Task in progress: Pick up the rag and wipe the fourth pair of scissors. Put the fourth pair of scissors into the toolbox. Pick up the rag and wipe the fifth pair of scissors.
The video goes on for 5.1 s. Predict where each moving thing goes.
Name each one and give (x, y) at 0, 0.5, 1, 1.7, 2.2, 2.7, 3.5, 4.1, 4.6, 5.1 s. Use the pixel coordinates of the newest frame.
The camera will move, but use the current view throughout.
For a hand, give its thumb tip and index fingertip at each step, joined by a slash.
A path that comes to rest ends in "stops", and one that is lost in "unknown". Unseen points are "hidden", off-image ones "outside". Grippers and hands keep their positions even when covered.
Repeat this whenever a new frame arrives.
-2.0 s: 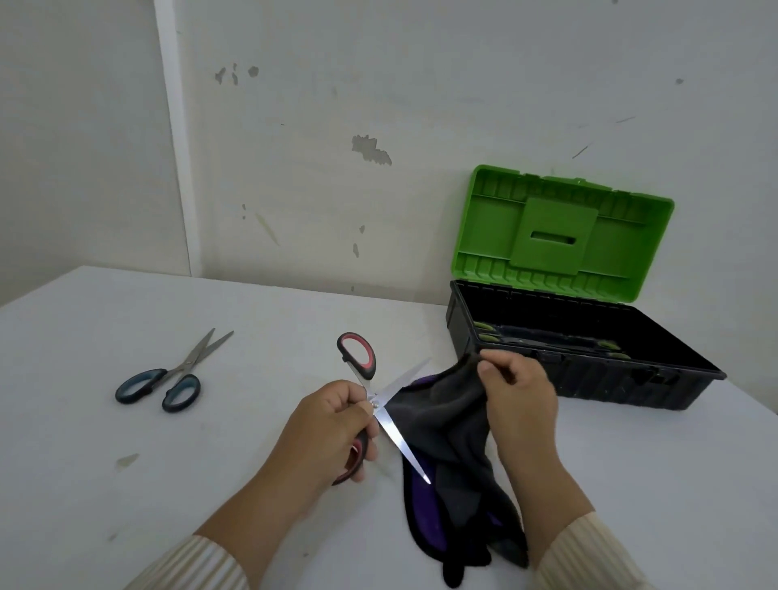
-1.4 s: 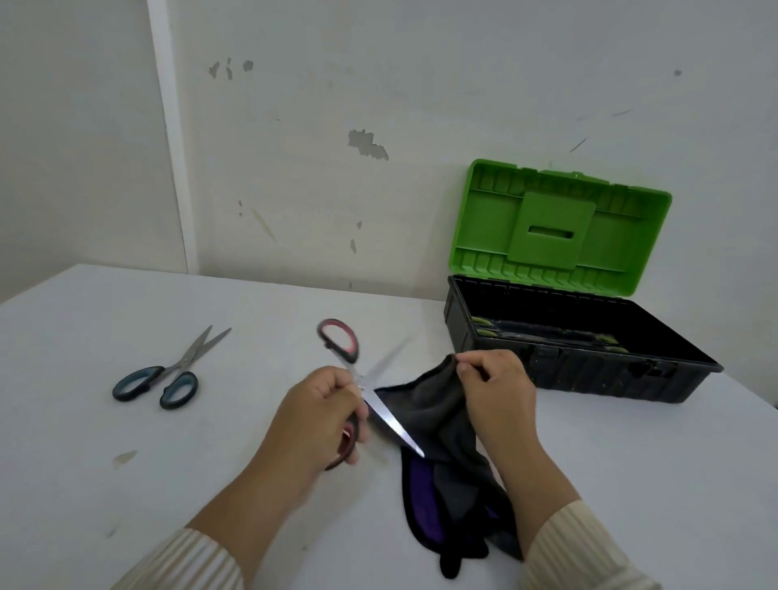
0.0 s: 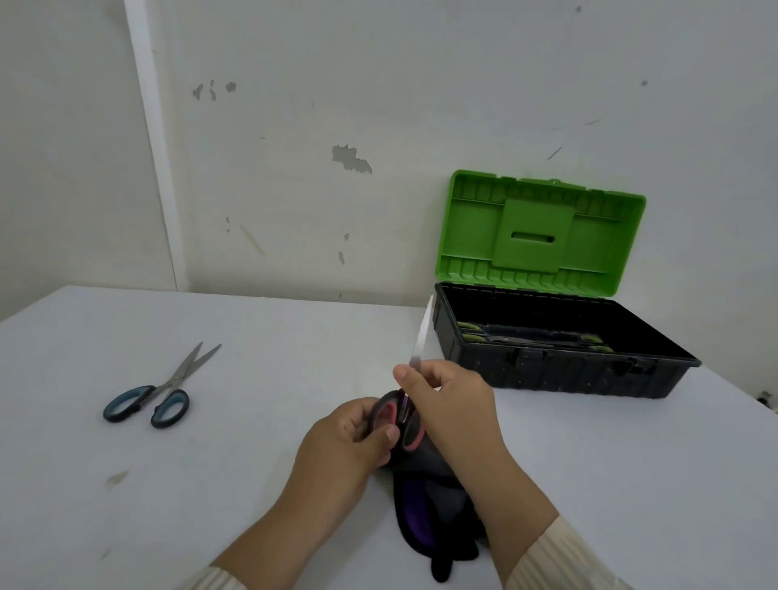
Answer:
red and black handled scissors: (411, 380) (585, 394) (593, 328) hidden hidden hidden hidden hidden hidden hidden
blue and black handled scissors: (165, 386) (165, 386) (165, 386) (165, 386) (165, 386) (190, 384) (340, 414) (361, 425) stops
grey and purple rag: (432, 493) (432, 493) (432, 493) (432, 493) (420, 491) (398, 478) (430, 470) (421, 491) (436, 472) (421, 494)
left hand: (394, 429)/(404, 413) (552, 453)/(531, 408) (562, 427)/(533, 391) (534, 412)/(531, 398) (248, 376)/(266, 348) (164, 391)/(159, 403) (335, 419)/(330, 439) (361, 433)/(343, 458) stops
right hand: (400, 364)/(407, 388) (574, 384)/(573, 398) (607, 335)/(599, 333) (587, 313)/(576, 317) (400, 426)/(378, 413) (392, 418)/(366, 412) (426, 381)/(421, 353) (390, 394)/(377, 393) (449, 367)/(443, 357) (391, 397)/(374, 395)

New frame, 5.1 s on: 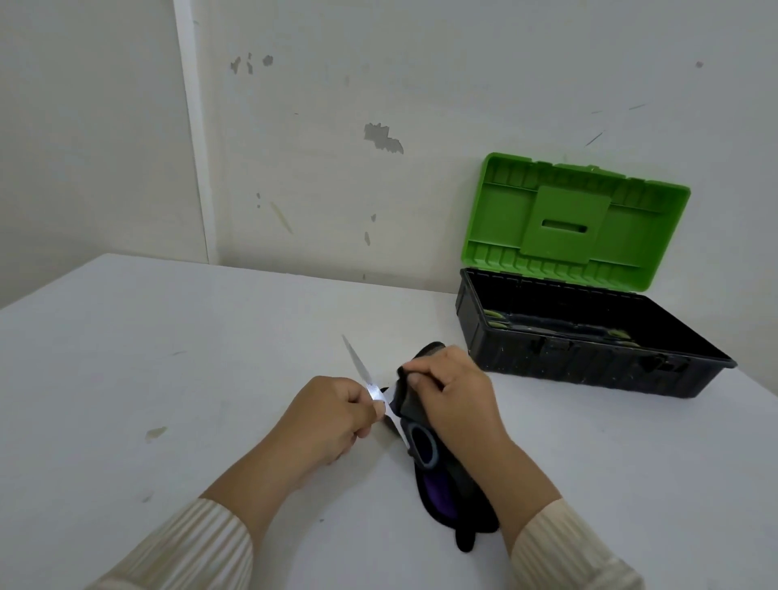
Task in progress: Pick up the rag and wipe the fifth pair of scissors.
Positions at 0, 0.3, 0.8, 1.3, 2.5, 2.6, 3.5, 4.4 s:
blue and black handled scissors: (381, 401) (386, 409) (380, 380) (366, 383) (384, 387) (388, 392) (381, 388) (373, 366)
grey and purple rag: (442, 468) (451, 455) (448, 468) (455, 450) (438, 478) (445, 457) (437, 476) (454, 462)
left hand: (380, 405)/(365, 427) (384, 406)/(369, 426) (353, 364)/(360, 373) (366, 380)/(371, 393) (375, 393)/(382, 405) (379, 393)/(383, 406) (375, 390)/(381, 401) (367, 372)/(367, 371)
right hand: (415, 375)/(398, 372) (447, 360)/(433, 351) (400, 394)/(405, 403) (465, 359)/(457, 342) (401, 387)/(385, 382) (426, 364)/(415, 357) (396, 390)/(384, 389) (427, 354)/(420, 391)

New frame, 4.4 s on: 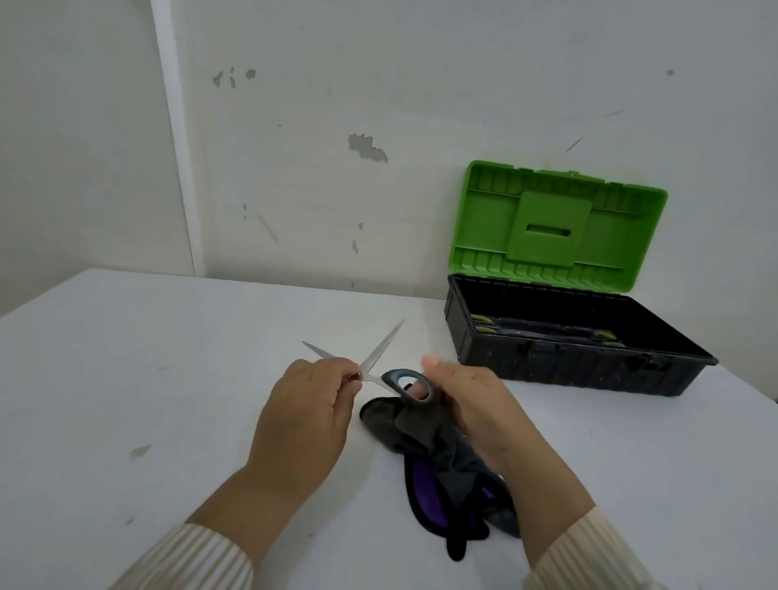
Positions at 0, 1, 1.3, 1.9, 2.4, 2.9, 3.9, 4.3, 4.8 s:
blue and black handled scissors: (362, 375) (378, 409) (368, 404) (379, 417) (376, 417) (371, 379) (367, 393) (375, 404) (374, 402)
grey and purple rag: (442, 468) (430, 480) (422, 487) (446, 454) (437, 474) (438, 472) (425, 488) (438, 459) (436, 474)
left hand: (354, 381)/(354, 380) (373, 409)/(358, 432) (367, 409)/(353, 432) (374, 414)/(358, 435) (373, 414)/(357, 435) (347, 376)/(355, 382) (366, 393)/(369, 422) stops
right hand: (413, 362)/(408, 399) (399, 379)/(388, 378) (388, 391)/(377, 395) (462, 353)/(455, 346) (413, 381)/(401, 379) (398, 390)/(409, 417) (390, 389)/(373, 390) (437, 360)/(423, 354) (409, 375)/(395, 372)

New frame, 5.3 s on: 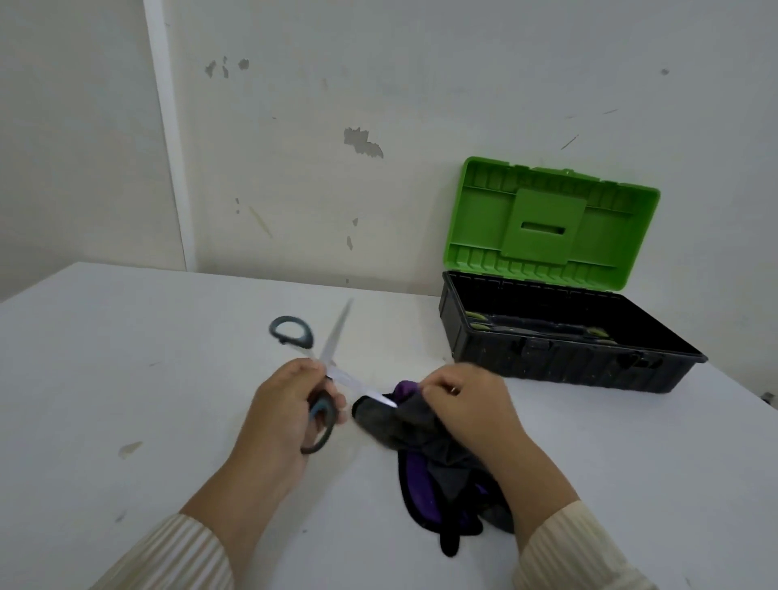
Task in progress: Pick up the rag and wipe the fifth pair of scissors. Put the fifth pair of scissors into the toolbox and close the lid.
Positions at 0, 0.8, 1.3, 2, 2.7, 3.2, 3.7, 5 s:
blue and black handled scissors: (325, 367) (395, 351) (441, 361) (599, 281) (612, 321) (620, 345) (620, 345) hidden
black toolbox with green lid: (551, 286) (551, 286) (551, 286) (551, 286) (551, 286) (551, 286) (545, 284) (573, 315)
left hand: (319, 364)/(331, 375) (364, 388)/(373, 382) (414, 416)/(424, 405) (556, 419)/(523, 381) (542, 405)/(527, 380) (533, 300)/(528, 282) (503, 190)/(497, 152) (532, 336)/(526, 304)
right hand: (430, 386)/(421, 392) (402, 374)/(394, 371) (440, 332)/(441, 354) (602, 286)/(605, 290) (600, 313)/(586, 313) (559, 299)/(551, 293) (574, 201)/(588, 162) (628, 336)/(612, 302)

